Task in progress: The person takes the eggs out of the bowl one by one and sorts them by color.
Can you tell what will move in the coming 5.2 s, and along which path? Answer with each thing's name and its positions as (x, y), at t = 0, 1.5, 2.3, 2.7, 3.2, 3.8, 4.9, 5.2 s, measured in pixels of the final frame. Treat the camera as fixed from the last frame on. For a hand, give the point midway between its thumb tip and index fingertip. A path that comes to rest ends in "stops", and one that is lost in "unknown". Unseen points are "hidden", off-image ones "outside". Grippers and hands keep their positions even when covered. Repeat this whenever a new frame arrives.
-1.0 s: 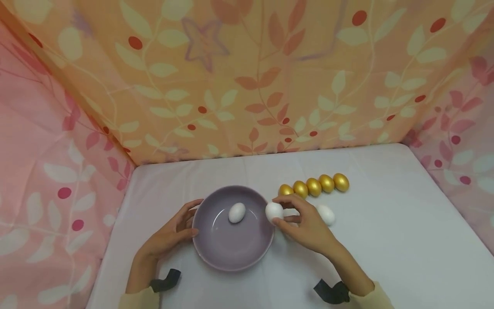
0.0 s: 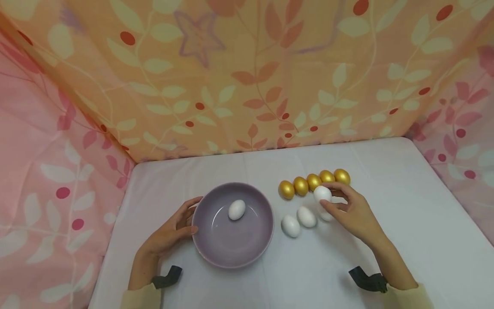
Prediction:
white egg: (323, 196) (336, 210) stops
right hand: (321, 196) (335, 208) (315, 196) (283, 191) (249, 199) (230, 208) (232, 215) (231, 217)

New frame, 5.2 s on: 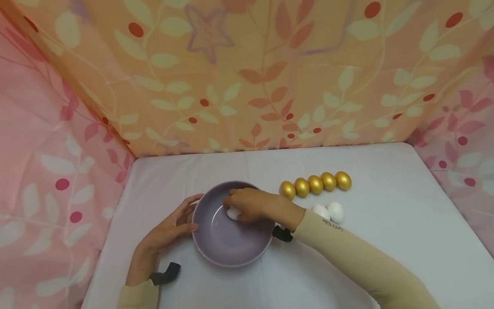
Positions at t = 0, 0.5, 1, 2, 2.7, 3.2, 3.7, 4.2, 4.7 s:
white egg: (234, 212) (235, 209) (249, 200) (301, 198) (326, 194) (343, 193) (353, 195) (352, 203) (351, 206)
right hand: (232, 215) (233, 214) (245, 203) (300, 198) (325, 194) (342, 192) (353, 194) (350, 201) (349, 204)

